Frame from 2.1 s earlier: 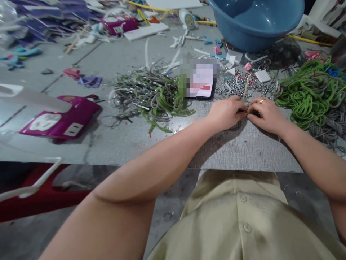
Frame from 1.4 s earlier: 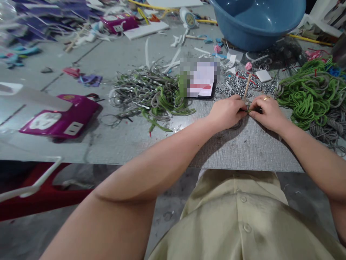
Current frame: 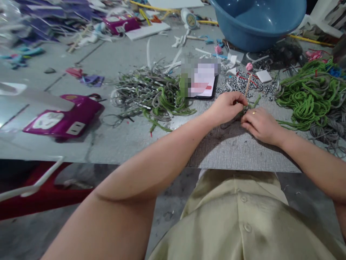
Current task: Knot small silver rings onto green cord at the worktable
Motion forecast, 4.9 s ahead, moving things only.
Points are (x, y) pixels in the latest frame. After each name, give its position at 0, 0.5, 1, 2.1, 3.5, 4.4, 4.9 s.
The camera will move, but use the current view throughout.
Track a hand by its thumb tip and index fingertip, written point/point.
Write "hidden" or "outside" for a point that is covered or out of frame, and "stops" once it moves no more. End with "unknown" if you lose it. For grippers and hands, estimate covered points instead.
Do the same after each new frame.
green and grey knotted cord with silver rings: (246, 111) (251, 111) (250, 111) (244, 111) (253, 116) (249, 109) (250, 106)
left hand: (239, 108)/(245, 108) (248, 110)/(248, 112) (249, 113)/(243, 114) (241, 101)/(242, 108) (247, 113)/(247, 115) (253, 109)/(250, 107) (247, 102)/(243, 107)
right hand: (240, 123)/(242, 127) (254, 99)/(259, 104) (249, 103)/(255, 107) (245, 120)/(246, 121) (250, 110)/(254, 107) (249, 106)/(254, 104) (253, 104)/(255, 98)

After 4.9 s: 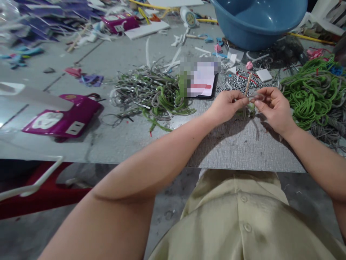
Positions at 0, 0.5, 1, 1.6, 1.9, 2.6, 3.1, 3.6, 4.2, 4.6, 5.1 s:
green and grey knotted cord with silver rings: (250, 105) (249, 109) (250, 110) (249, 109) (249, 108) (248, 111) stops
left hand: (247, 101)/(243, 106) (245, 109)/(244, 112) (245, 117)/(249, 117) (244, 114)/(247, 117) (243, 114)/(246, 117) (243, 115)/(244, 107) (248, 122)/(237, 99) (244, 120)/(232, 98) (246, 117)/(247, 117) (243, 121)/(242, 122) (241, 109)/(243, 109)
right hand: (253, 103)/(255, 97) (247, 118)/(249, 116) (251, 117)/(251, 114) (249, 116)/(246, 118) (247, 118)/(247, 120) (250, 114)/(247, 105) (249, 116)/(254, 100) (255, 114)/(265, 103) (253, 118)/(247, 114) (252, 123)/(249, 122) (256, 109)/(252, 108)

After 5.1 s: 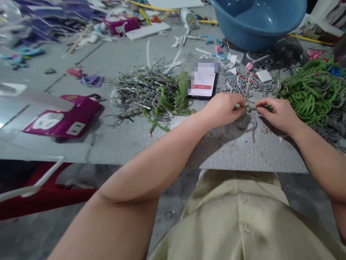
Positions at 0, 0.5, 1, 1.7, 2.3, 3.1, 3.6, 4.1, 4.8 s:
left hand: (241, 109)/(244, 110) (238, 107)/(239, 109) (236, 107)/(236, 105) (241, 110)/(241, 109) (240, 112)/(239, 114) (237, 110)/(241, 108) (237, 108)/(242, 104) (240, 135)/(238, 113) (243, 137)/(232, 141)
right hand: (256, 110)/(252, 109) (252, 108)/(251, 111) (255, 108)/(254, 110) (253, 111)/(252, 113) (252, 113)/(253, 113) (254, 112)/(249, 110) (255, 110)/(253, 110) (254, 133)/(258, 115) (251, 130)/(260, 131)

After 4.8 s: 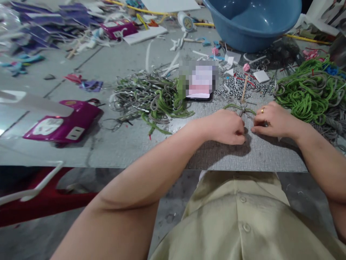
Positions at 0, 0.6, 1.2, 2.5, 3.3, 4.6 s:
green and grey knotted cord with silver rings: (243, 112) (244, 111) (243, 111) (243, 110) (243, 110) (250, 107)
left hand: (241, 138)/(230, 141) (237, 108)/(240, 109) (235, 106)/(239, 108) (236, 107)/(238, 110) (238, 113)/(238, 116) (247, 110)/(245, 110)
right hand: (250, 130)/(259, 131) (261, 104)/(260, 106) (259, 90)/(255, 89) (260, 94)/(260, 92) (247, 116)/(240, 109) (260, 96)/(268, 91)

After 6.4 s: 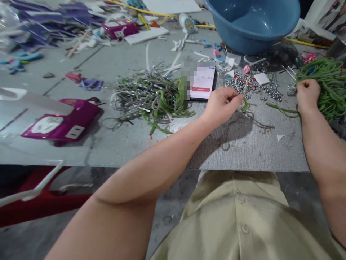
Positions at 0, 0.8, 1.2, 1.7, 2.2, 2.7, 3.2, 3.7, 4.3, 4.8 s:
green and grey knotted cord with silver rings: (244, 108) (248, 111) (247, 111) (245, 111) (246, 111) (244, 113) (238, 116) (238, 116) (235, 112) (242, 111)
bundle of loose green cords: (323, 88) (316, 93) stops
left hand: (238, 97)/(235, 106) (245, 105)/(242, 112) (239, 115)/(239, 117) (239, 116)/(240, 116) (239, 114)/(239, 117) (237, 114)/(238, 117) (221, 110)/(220, 112) (225, 114)/(213, 116) (219, 93)/(220, 98) (245, 101)/(242, 104)
right hand: (299, 84)/(294, 87) (249, 109)/(249, 110) (250, 115)/(250, 117) (247, 115)/(247, 118) (247, 117)/(247, 118) (246, 119)/(247, 118) (247, 119)/(248, 118) (244, 117)/(245, 115) (238, 126)/(237, 127) (237, 113)/(243, 113)

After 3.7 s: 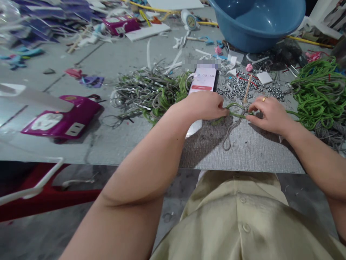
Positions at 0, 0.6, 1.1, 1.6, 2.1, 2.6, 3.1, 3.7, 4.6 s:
green and grey knotted cord with silver rings: (240, 116) (237, 111) (244, 110) (245, 112) (245, 111) (250, 113) stops
left hand: (226, 113)/(215, 115) (221, 91)/(222, 97) (247, 100)/(244, 103) (247, 102)/(244, 104) (242, 99)/(245, 95) (244, 108)/(252, 107) (243, 111)/(245, 115) (240, 115)/(243, 119) (243, 114)/(244, 118)
right hand: (246, 117)/(247, 114) (239, 126)/(238, 127) (239, 113)/(245, 113) (249, 110)/(249, 112) (247, 105)/(252, 114) (247, 103)/(257, 114) (248, 114)/(252, 113) (249, 120)/(248, 115) (248, 117)/(249, 115)

